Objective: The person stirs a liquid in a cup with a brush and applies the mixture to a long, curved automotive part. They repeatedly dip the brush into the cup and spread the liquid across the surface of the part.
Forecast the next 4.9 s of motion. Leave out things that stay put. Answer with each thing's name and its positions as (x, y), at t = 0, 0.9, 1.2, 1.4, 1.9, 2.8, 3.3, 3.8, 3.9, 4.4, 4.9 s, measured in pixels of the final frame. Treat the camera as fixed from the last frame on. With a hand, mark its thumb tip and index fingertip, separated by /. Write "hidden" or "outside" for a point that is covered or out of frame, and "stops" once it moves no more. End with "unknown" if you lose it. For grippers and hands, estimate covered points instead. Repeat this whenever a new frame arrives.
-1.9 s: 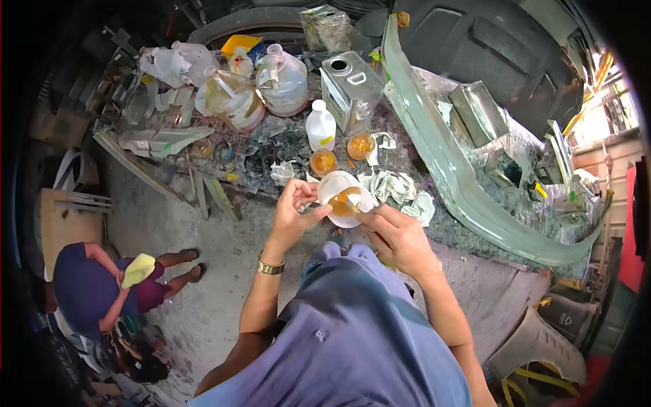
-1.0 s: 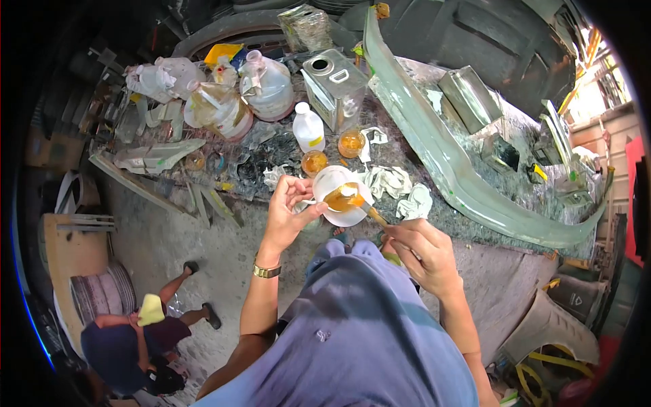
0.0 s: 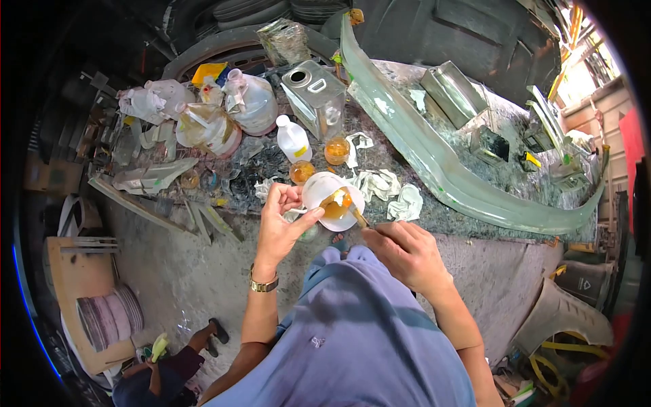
translucent white plastic cup: (333, 200) (336, 208) (335, 204) (336, 201) (333, 200) (337, 203) (340, 210) (339, 212) (340, 211) (339, 205) (331, 205)
small wooden-handled paintbrush: (358, 217) (356, 226) (373, 228) (367, 227) (361, 212) (368, 225) (381, 226) (387, 225) (384, 223) (381, 225) (401, 230)
right hand: (378, 251)/(368, 233) (371, 255)/(364, 240) (389, 258)/(386, 244) (385, 256)/(377, 243) (378, 242)/(369, 225) (384, 255)/(379, 244) (397, 249)/(399, 235) (405, 239)/(406, 224) (406, 232)/(405, 219) (399, 249)/(394, 241) (422, 256)/(418, 246)

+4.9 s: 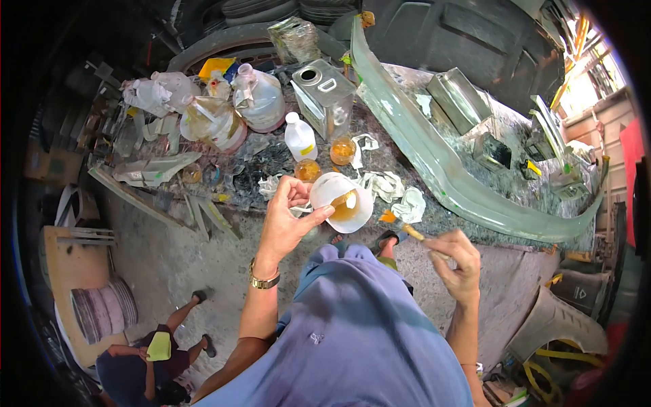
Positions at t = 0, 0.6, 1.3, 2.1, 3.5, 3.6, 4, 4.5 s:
translucent white plastic cup: (341, 202) (281, 237) (345, 247) (403, 207) (474, 207) (474, 207) (473, 207) (469, 206)
small wooden-handled paintbrush: (410, 230) (400, 172) (421, 140) (493, 145) (529, 190) (528, 188) (525, 182) (526, 182)
left hand: (330, 211)/(307, 193) (280, 245)/(254, 233) (347, 255)/(320, 258) (397, 222)/(371, 219) (466, 222)/(444, 205) (466, 222)/(445, 205) (466, 225)/(443, 208) (462, 219)/(439, 205)
right hand: (430, 256)/(427, 246) (429, 173)/(416, 165) (447, 135)/(432, 129) (513, 143)/(505, 142) (545, 197)/(538, 189) (544, 194)/(538, 186) (541, 188)/(535, 181) (542, 187)/(535, 182)

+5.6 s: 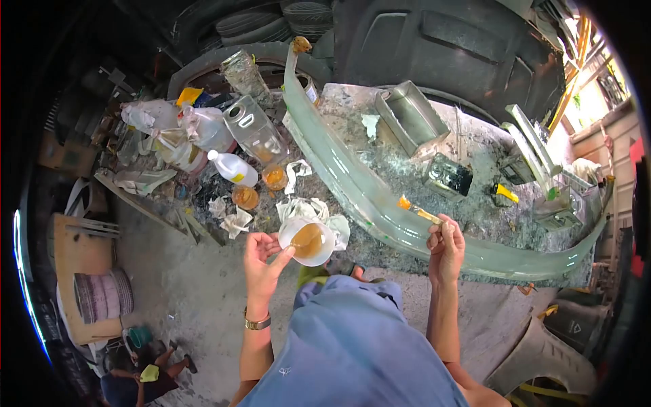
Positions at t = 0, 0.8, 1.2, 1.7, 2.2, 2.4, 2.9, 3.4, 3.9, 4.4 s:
translucent white plastic cup: (306, 240) (288, 190) (290, 170) (276, 139) (278, 173) (281, 175) (278, 176) (280, 180) (279, 181) (290, 163)
small wooden-handled paintbrush: (424, 214) (293, 195) (315, 167) (314, 100) (300, 116) (286, 88) (313, 136) (278, 72) (306, 116) (329, 151)
left hand: (291, 250)/(270, 241) (279, 201)/(263, 194) (283, 180)/(266, 174) (268, 149)/(255, 148) (272, 184)/(259, 177) (274, 187)/(262, 180) (271, 187)/(261, 182) (273, 193)/(260, 185) (270, 189)/(260, 185) (283, 170)/(270, 167)
right hand: (449, 222)/(440, 215) (301, 208)/(297, 199) (335, 153)/(331, 158) (332, 92)/(328, 94) (303, 117)/(304, 117) (285, 85)/(290, 87) (317, 146)/(315, 140) (275, 68)/(280, 70) (312, 128)/(310, 123) (343, 163)/(340, 153)

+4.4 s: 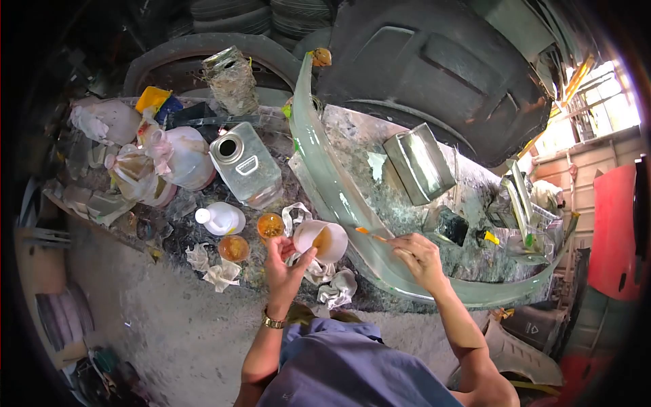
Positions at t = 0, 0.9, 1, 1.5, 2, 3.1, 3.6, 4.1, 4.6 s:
translucent white plastic cup: (320, 241) (307, 244) (310, 246) (314, 239) (310, 243) (312, 248) (312, 255) (315, 261) (322, 266)
small wooden-handled paintbrush: (376, 237) (295, 112) (297, 107) (309, 151) (311, 175) (325, 190) (309, 151) (318, 158) (353, 220)
left hand: (313, 250)/(292, 242) (300, 257)/(278, 248) (303, 260)/(280, 249) (310, 252)/(287, 243) (306, 257)/(284, 244) (305, 262)/(283, 251) (305, 269)/(281, 258) (307, 275)/(283, 264) (312, 278)/(290, 269)
right hand: (395, 254)/(392, 243) (300, 105)/(302, 110) (307, 114)/(304, 112) (313, 143)/(310, 147) (324, 190)/(321, 185) (338, 200)/(335, 193) (317, 149)/(313, 150) (329, 165)/(326, 161) (364, 223)/(360, 218)

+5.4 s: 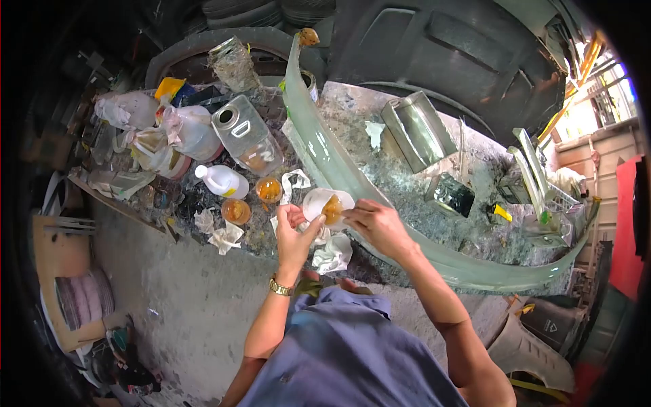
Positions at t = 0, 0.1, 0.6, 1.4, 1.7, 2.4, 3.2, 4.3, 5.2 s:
translucent white plastic cup: (329, 209) (329, 207) (305, 210) (295, 217) (299, 220) (305, 228) (306, 233) (291, 211) (277, 192)
small wooden-handled paintbrush: (342, 215) (344, 210) (345, 194) (333, 178) (355, 214) (356, 211) (345, 172) (316, 134) (311, 134)
left hand: (322, 219)/(299, 210) (322, 217)/(302, 209) (299, 220)/(281, 216) (288, 228)/(271, 221) (293, 231)/(273, 223) (298, 241)/(278, 231) (298, 243)/(279, 235) (287, 225)/(270, 216) (273, 206)/(258, 196)
right hand: (352, 221)/(348, 215) (351, 215)/(348, 210) (358, 211)/(353, 206) (345, 189)/(340, 184) (361, 214)/(362, 213) (369, 220)/(365, 214) (361, 186)/(355, 179) (322, 140)/(324, 141) (310, 138)/(316, 138)

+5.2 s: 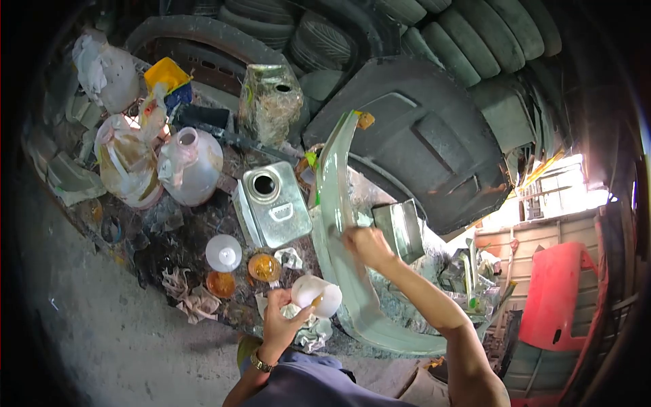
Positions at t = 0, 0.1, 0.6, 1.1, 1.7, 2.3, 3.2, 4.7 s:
translucent white plastic cup: (316, 296) (317, 295) (312, 294) (317, 294) (315, 297) (345, 266) (342, 216) (335, 283)
small wooden-handled paintbrush: (347, 237) (340, 208) (337, 142) (342, 212) (351, 119) (410, 220) (391, 192) (354, 103)
left hand: (311, 310)/(290, 294) (311, 310)/(289, 294) (309, 307)/(285, 291) (311, 306)/(289, 290) (312, 309)/(289, 292) (337, 281)/(311, 259) (328, 231)/(302, 216) (330, 296)/(307, 281)
right hand: (347, 242)/(350, 241) (341, 213)/(345, 213) (342, 147)/(345, 146) (351, 217)/(351, 217) (351, 128)/(354, 128) (434, 223)/(427, 221) (412, 177)/(405, 185) (358, 93)/(360, 96)

